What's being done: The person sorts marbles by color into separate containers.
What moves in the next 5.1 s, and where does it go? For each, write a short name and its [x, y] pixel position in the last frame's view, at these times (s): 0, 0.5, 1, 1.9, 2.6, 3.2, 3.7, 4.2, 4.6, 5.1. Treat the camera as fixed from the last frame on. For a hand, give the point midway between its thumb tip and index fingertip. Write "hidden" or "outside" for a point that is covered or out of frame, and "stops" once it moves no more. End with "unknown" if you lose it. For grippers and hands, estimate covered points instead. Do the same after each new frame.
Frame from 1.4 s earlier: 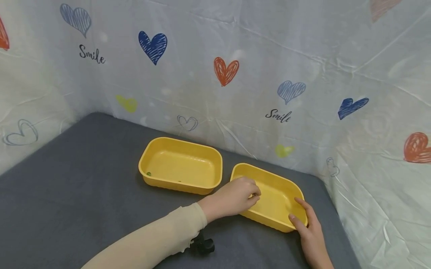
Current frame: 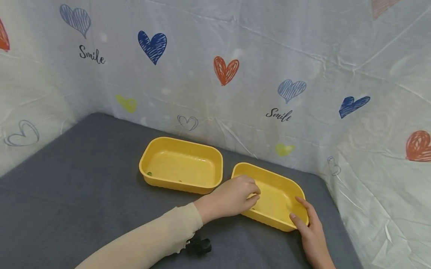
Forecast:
left hand: [258, 198] [251, 201] [245, 206] [219, 217] [207, 230] [201, 230] [200, 230] [200, 230] [208, 228] [225, 219]

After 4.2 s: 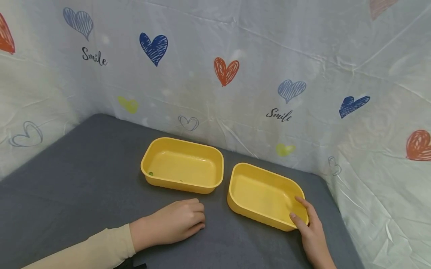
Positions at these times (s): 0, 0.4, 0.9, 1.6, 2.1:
left hand: [201, 229] [209, 227] [226, 218] [252, 205] [255, 200]

